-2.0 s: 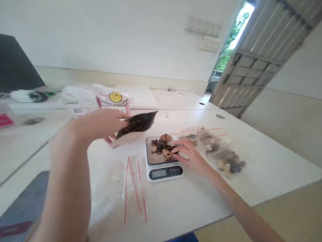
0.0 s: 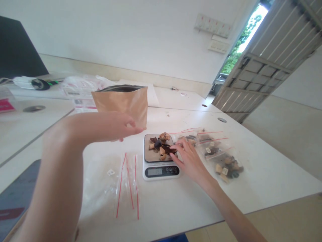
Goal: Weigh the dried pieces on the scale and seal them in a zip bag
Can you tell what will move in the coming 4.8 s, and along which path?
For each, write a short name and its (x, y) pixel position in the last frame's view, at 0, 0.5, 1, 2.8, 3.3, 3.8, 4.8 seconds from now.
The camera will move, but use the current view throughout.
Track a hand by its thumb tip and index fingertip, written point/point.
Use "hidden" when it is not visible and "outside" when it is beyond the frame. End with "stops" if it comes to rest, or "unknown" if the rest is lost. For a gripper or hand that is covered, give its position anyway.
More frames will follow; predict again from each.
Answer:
reddish-brown dried piece: (171, 151) (174, 153) (172, 146) (189, 159) (199, 159) (194, 163) (194, 162)
right hand: (173, 153)/(170, 150) (173, 152)/(171, 153) (177, 146)/(175, 147) (187, 158)/(185, 159) (174, 155)/(170, 153) (197, 167)/(191, 161) (199, 167)/(195, 162)

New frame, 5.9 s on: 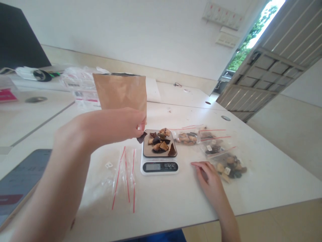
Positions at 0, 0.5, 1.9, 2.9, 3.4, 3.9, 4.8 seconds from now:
clear zip bag with red seal: (102, 176) (102, 176) hidden (120, 165) (126, 141) (124, 142) (120, 144)
portion of dried brown pieces: (159, 141) (159, 141) (159, 141) (159, 141) (159, 141) (159, 141) (114, 153)
small dark dried piece: (142, 138) (143, 140) (204, 161) stops
right hand: (198, 169)/(192, 166) (198, 168)/(191, 166) (175, 192)/(167, 189) (160, 149)/(161, 155) (171, 153)/(163, 145) (166, 156)/(164, 154) (137, 128)/(133, 126)

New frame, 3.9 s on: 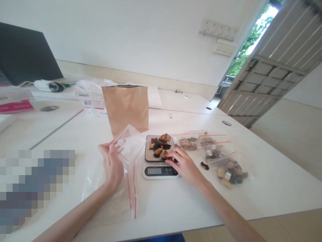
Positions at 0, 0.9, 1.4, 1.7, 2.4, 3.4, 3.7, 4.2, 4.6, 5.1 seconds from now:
clear zip bag with red seal: (127, 147) (124, 149) (125, 148) (125, 148) (123, 152) (126, 150) (124, 154) (120, 151) (116, 163) (138, 185)
portion of dried brown pieces: (160, 145) (119, 156) (152, 144) (154, 144) (122, 152) (123, 152) (121, 153) (117, 154) (120, 168) (143, 184)
right hand: (167, 160)/(165, 158) (140, 134)/(136, 132) (148, 147)/(148, 145) (150, 143)/(150, 146) (124, 132)/(122, 136) (148, 125)/(149, 137) (121, 127)/(126, 139) (141, 142)/(140, 141) (133, 171)/(134, 157) (168, 164)/(156, 166)

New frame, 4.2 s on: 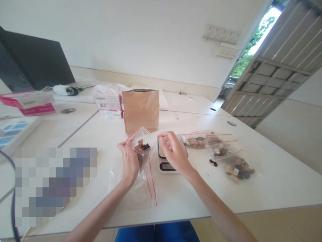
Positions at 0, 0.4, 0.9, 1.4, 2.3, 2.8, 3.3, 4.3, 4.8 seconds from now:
clear zip bag with red seal: (141, 147) (146, 153) (163, 169) (163, 173) (164, 179) (164, 179) (163, 180) (161, 182) (163, 184)
portion of dried brown pieces: (141, 149) (147, 158) (164, 172) (164, 178) (164, 183) (164, 184) (163, 185) stops
left hand: (129, 140)/(131, 144) (137, 151)/(141, 151) (147, 158)/(150, 158) (147, 157)/(150, 162) (146, 163)/(148, 168) (152, 166)/(149, 167) (153, 166)/(149, 166) (154, 167)/(153, 168) (160, 171)/(159, 173)
right hand: (159, 139)/(157, 138) (156, 163)/(155, 152) (185, 157)/(174, 160) (190, 159)/(185, 163) (189, 161)/(186, 166) (187, 162)/(184, 165) (182, 165)/(178, 165) (180, 167)/(177, 167) (177, 170)/(175, 170)

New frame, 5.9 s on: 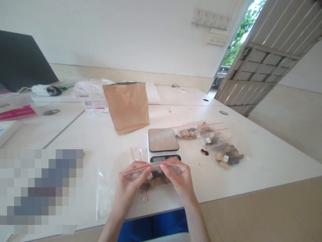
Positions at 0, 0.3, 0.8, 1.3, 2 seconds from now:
clear zip bag with red seal: (155, 177) (155, 177) (156, 174) (164, 169) (197, 137)
portion of dried brown pieces: (154, 179) (155, 179) (156, 178) (163, 175) (196, 140)
left hand: (151, 167)/(150, 170) (153, 166)/(152, 169) (157, 163)/(156, 166) (156, 148)/(166, 161) (137, 89)/(133, 76)
right hand: (161, 164)/(159, 166) (160, 165)/(158, 165) (160, 164)/(156, 168) (180, 151)/(171, 160) (202, 151)/(198, 151)

